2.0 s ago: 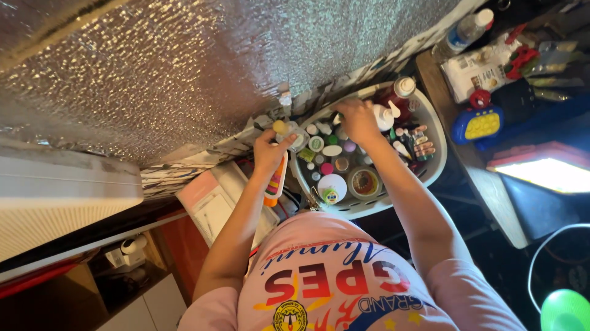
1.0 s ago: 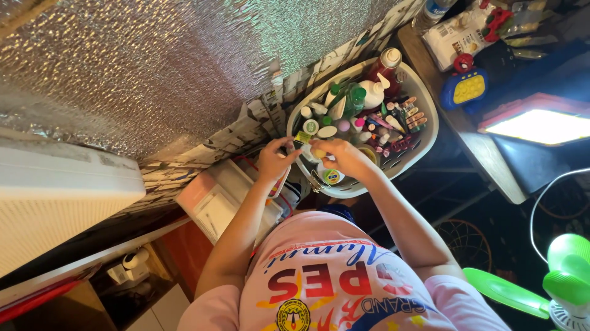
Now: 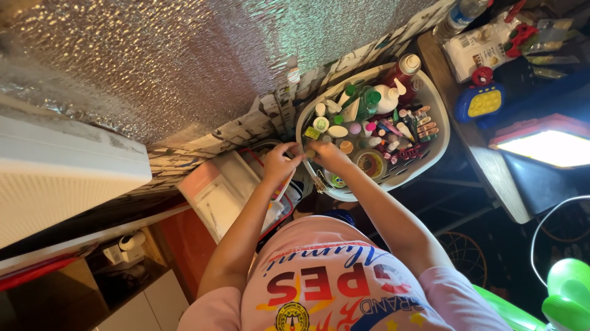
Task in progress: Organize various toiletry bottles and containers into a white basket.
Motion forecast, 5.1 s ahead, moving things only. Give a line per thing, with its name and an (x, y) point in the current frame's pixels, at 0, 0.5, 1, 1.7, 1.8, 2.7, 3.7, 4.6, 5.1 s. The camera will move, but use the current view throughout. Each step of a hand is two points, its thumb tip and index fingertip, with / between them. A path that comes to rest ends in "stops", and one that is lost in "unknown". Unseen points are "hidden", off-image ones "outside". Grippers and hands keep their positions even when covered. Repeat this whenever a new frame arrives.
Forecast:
white lotion bottle with orange cap: (284, 183) (286, 185) (286, 172) (258, 171) (251, 174) (170, 228) hidden (248, 321) (248, 321)
left hand: (306, 156)/(297, 144) (309, 153)/(301, 144) (261, 146)/(266, 148) (214, 210)/(215, 202) (203, 222)/(199, 213) outside outside outside (242, 328)/(245, 328)
right hand: (311, 159)/(307, 146) (314, 159)/(305, 145) (276, 192)/(272, 184) (229, 214)/(221, 211) (221, 217)/(212, 217) outside outside outside (213, 307)/(210, 312)

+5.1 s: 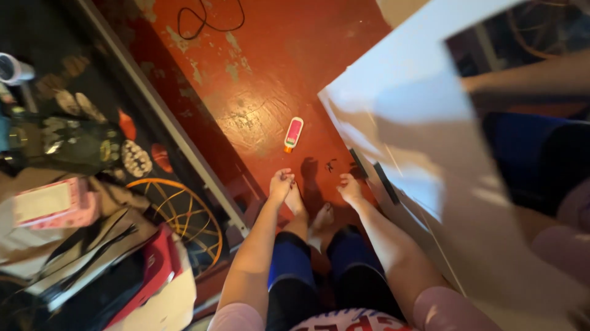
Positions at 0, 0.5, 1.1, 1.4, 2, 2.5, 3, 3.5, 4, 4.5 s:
white lotion bottle with orange cap: (293, 133) (293, 133) (302, 133) (285, 144) (250, 161) (210, 155) outside hidden hidden hidden
left hand: (292, 174)/(290, 169) (294, 156)/(284, 152) (299, 151)/(291, 142) (297, 157)/(296, 157) (267, 190)/(259, 182) (221, 236)/(194, 195) outside outside unknown
right hand: (337, 187)/(341, 176) (328, 173)/(333, 164) (333, 166)/(332, 164) (307, 156)/(308, 154) (285, 168)/(284, 165) (216, 164)/(207, 155) outside unknown

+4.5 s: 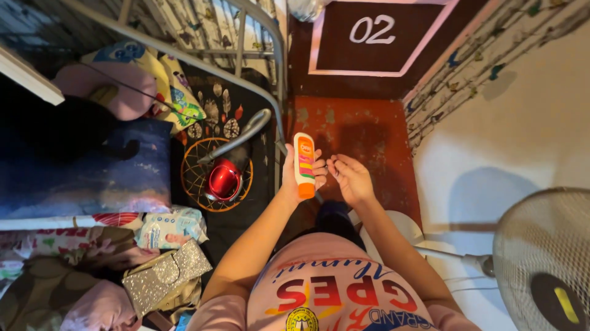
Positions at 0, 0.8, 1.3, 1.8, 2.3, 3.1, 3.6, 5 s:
white lotion bottle with orange cap: (304, 165) (298, 67) (294, 29) (288, 16) outside outside outside hidden
translucent plastic bag: (307, 9) (307, 9) (307, 9) (308, 2) outside outside outside hidden
left hand: (291, 144)/(316, 152) (307, 50)/(309, 48) (298, 5)/(299, 7) (301, 4)/outside outside outside (268, 58)/(256, 54) outside
right hand: (341, 162)/(338, 156) (340, 43)/(339, 38) outside outside (306, 14)/(308, 7) (307, 6)/(307, 7) (276, 40)/(272, 40) (240, 293)/(234, 298)

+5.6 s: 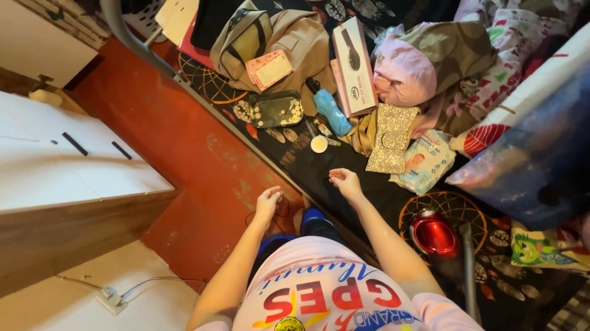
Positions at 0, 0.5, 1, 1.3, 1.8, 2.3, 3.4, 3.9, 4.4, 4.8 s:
small round white jar: (319, 144) (319, 144) (319, 144) (327, 142) (325, 144) (321, 144) (311, 132) (301, 132) (258, 138) (145, 109)
small green oil bottle: (323, 129) (323, 129) (323, 129) (323, 129) (333, 131) (336, 134) (317, 135) (312, 137) (270, 146) (166, 109)
slim bottle with black cap: (309, 128) (309, 128) (309, 128) (309, 128) (310, 128) (316, 129) (304, 116) (295, 110) (242, 117) (109, 87)
small green and cream tube: (333, 142) (333, 142) hidden hidden hidden hidden (326, 146) (303, 136) (272, 123) (170, 95)
thin pink strip: hidden hidden hidden hidden hidden hidden (327, 131) (319, 128) (253, 112) (194, 98)
left hand: (278, 193)/(279, 187) (302, 174)/(302, 170) (311, 145)/(310, 145) (320, 130)/(313, 132) (315, 137)/(313, 136) (326, 140)/(317, 132) (309, 124)/(315, 128) (292, 122)/(313, 127) (244, 136)/(270, 130) (117, 105)/(162, 97)
right hand: (331, 178)/(330, 172) (340, 161)/(340, 155) (325, 144)/(330, 119) (324, 147)/(327, 127) (329, 143)/(328, 134) (331, 145)/(333, 136) (319, 134)/(324, 127) (325, 118)/(327, 112) (280, 116)/(278, 110) (171, 90)/(163, 87)

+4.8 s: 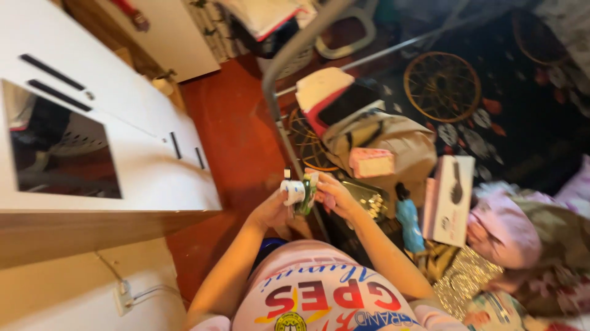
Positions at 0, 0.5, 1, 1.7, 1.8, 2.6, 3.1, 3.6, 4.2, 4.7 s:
small round white jar: (293, 192) (227, 111) (225, 32) outside outside outside outside outside outside outside
small green oil bottle: (305, 195) (243, 115) (236, 41) outside outside outside outside outside outside outside
slim bottle with black cap: (287, 176) (212, 88) (211, 8) outside outside outside outside outside outside outside
small green and cream tube: (313, 184) (262, 115) (244, 27) outside outside outside outside outside outside outside
thin pink strip: (327, 190) (271, 147) hidden hidden hidden outside outside outside outside outside
left hand: (283, 190)/(312, 189) (215, 108)/(243, 106) (220, 29)/(232, 29) outside outside outside outside outside outside outside
right hand: (318, 183)/(307, 171) (261, 112)/(256, 111) (245, 20)/(245, 19) outside outside outside outside outside outside outside

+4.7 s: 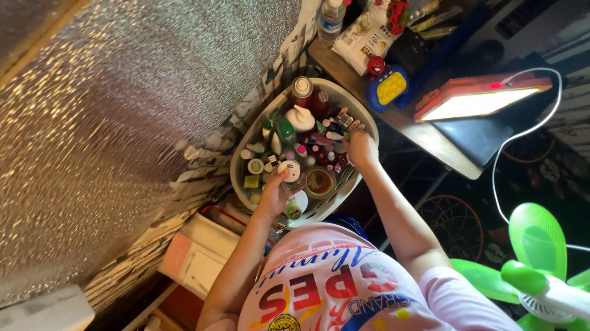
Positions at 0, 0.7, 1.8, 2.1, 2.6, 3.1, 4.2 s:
small round white jar: (289, 171) (290, 170) (283, 189) (286, 187) (291, 186) (299, 188) (315, 183)
small green oil bottle: (291, 187) hidden (289, 203) (290, 202) (294, 200) hidden (270, 201)
slim bottle with black cap: (273, 160) (275, 160) (267, 177) (269, 176) (277, 175) (287, 176) (257, 184)
thin pink strip: (349, 159) (361, 142) (355, 164) (350, 172) hidden hidden hidden
left hand: (286, 170)/(290, 162) (288, 169)/(290, 162) (281, 187)/(284, 177) (283, 186)/(285, 178) (288, 186)/(290, 179) (288, 187)/(296, 186) (258, 192)/(270, 187)
right hand: (342, 139)/(349, 136) (370, 126)/(370, 118) (360, 163)/(357, 158) (356, 171)/(350, 170) (333, 173)/(329, 169) (303, 202)/(295, 176) (318, 192)/(316, 174)

